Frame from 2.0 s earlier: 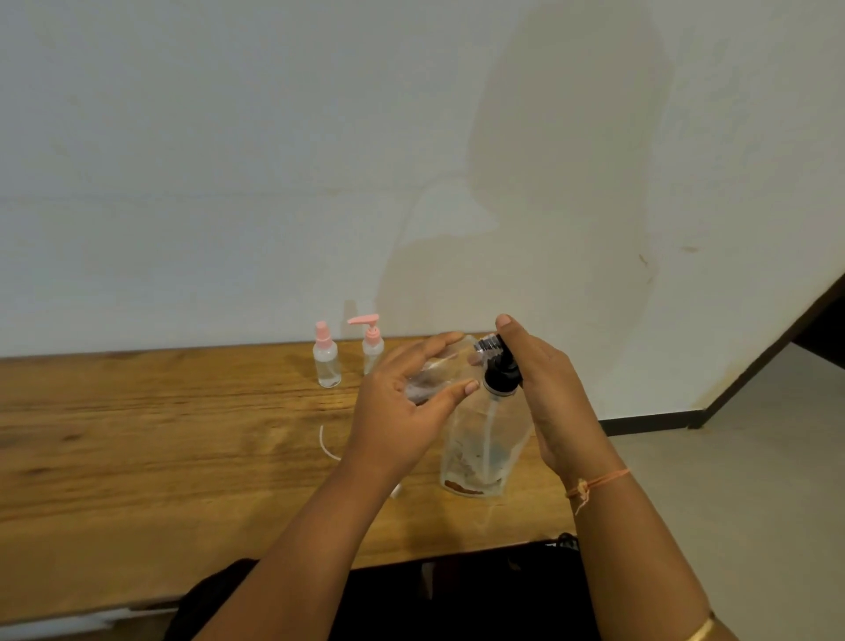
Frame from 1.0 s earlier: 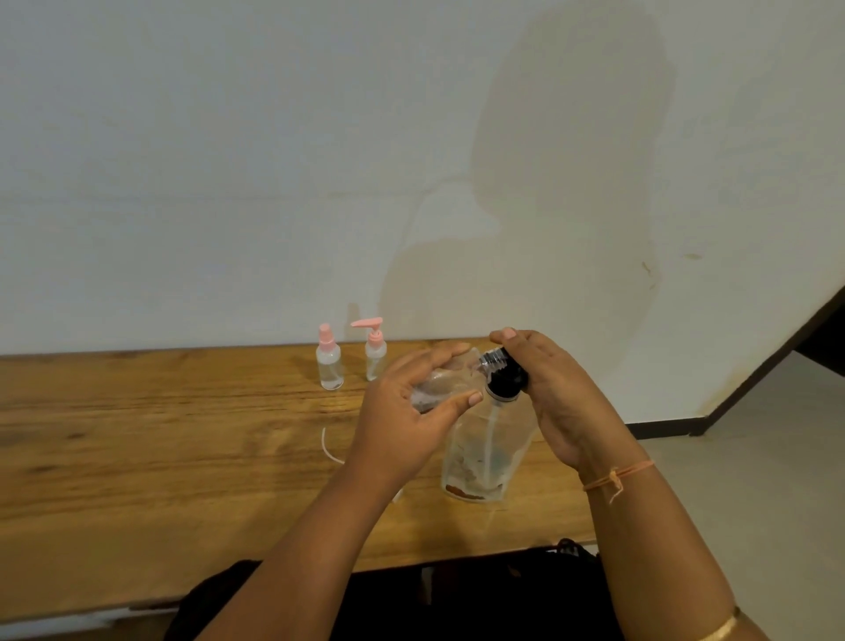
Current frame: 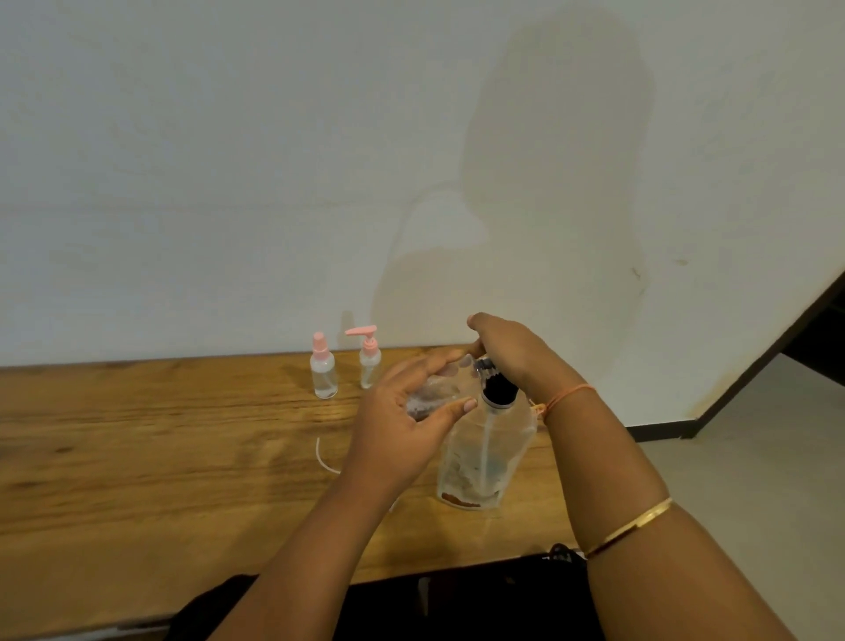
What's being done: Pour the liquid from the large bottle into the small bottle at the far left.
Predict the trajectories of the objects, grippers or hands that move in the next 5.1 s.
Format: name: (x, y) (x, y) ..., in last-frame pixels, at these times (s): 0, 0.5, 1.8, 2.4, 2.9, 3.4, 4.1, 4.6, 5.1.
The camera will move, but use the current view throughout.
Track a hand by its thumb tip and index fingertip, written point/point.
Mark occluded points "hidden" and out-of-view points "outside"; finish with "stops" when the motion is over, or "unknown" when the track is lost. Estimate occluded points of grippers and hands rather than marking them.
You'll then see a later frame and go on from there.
left hand: (476, 401)/(467, 347) (476, 397)/(464, 342) (481, 400)/(459, 355) (478, 396)/(458, 353) (476, 395)/(454, 358) (471, 393)/(449, 364) (475, 398)/(452, 370) stops
right hand: (469, 320)/(459, 355) (470, 307)/(462, 344) (473, 321)/(466, 348) (476, 322)/(466, 346) (474, 316)/(460, 346) (473, 304)/(448, 350) (474, 310)/(452, 353) (475, 306)/(451, 351) (475, 298)/(452, 341)

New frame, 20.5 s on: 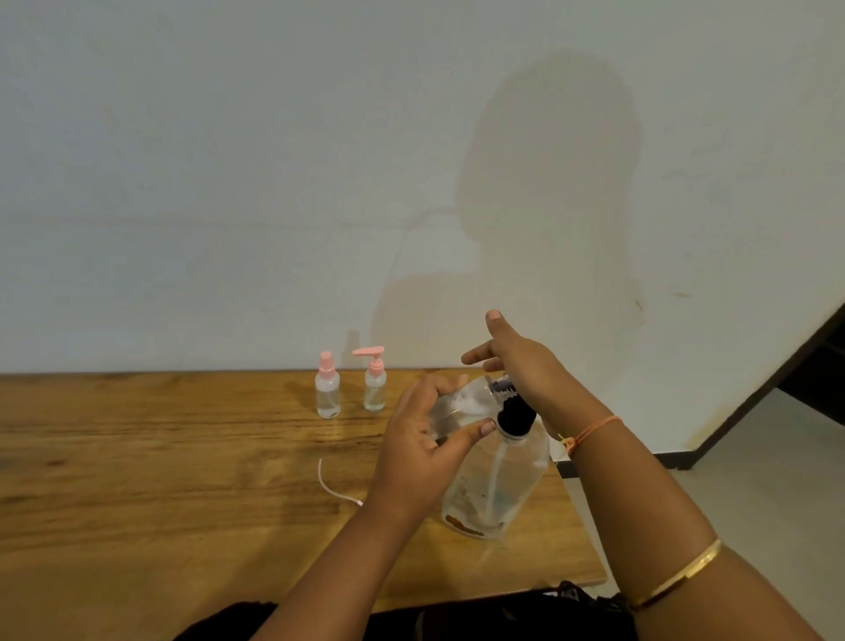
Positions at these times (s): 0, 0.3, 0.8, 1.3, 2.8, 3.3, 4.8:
small clear plastic bottle: (466, 407) (466, 409) (466, 409) (467, 410) (468, 406) (468, 409) (431, 401)
left hand: (504, 417)/(474, 385) (492, 418)/(472, 394) (496, 419)/(473, 395) (495, 419)/(473, 394) (495, 418)/(474, 388) (496, 421)/(476, 392) (463, 419)/(437, 370)
right hand: (496, 308)/(459, 357) (490, 314)/(464, 367) (492, 307)/(465, 364) (492, 306)/(463, 362) (494, 308)/(466, 353) (492, 310)/(465, 360) (483, 340)/(475, 359)

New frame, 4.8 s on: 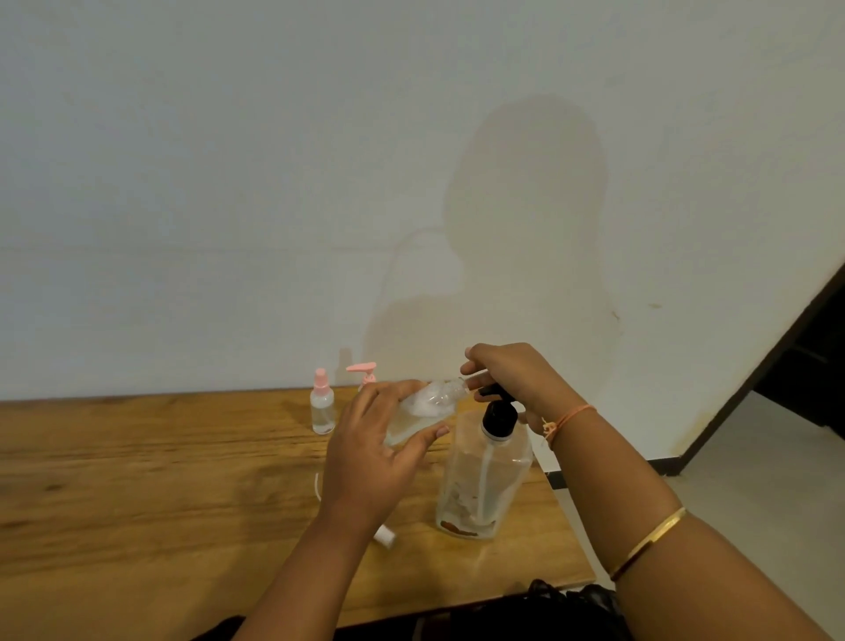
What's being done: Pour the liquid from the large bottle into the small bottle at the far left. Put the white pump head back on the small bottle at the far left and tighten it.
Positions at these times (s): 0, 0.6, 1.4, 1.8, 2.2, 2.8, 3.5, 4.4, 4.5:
small clear plastic bottle: (421, 410) (360, 418) (320, 417) (337, 417) (308, 407) (314, 406) (321, 411) (353, 438) (354, 439)
white pump head with dip tube: (380, 533) (380, 533) (367, 519) (369, 512) (386, 405) (400, 411) (388, 420) (381, 423) (382, 423)
left hand: (450, 425)/(425, 381) (388, 429)/(367, 409) (344, 423)/(318, 406) (360, 432)/(335, 405) (336, 413)/(307, 394) (340, 415)/(312, 392) (347, 419)/(322, 397) (376, 453)/(363, 427) (377, 453)/(366, 428)
right hand: (468, 353)/(462, 371) (472, 310)/(461, 335) (366, 514)/(369, 488) (367, 508)/(376, 511) (389, 405)/(380, 402) (410, 399)/(394, 415) (398, 414)/(387, 425) (383, 425)/(379, 393) (383, 422)/(383, 398)

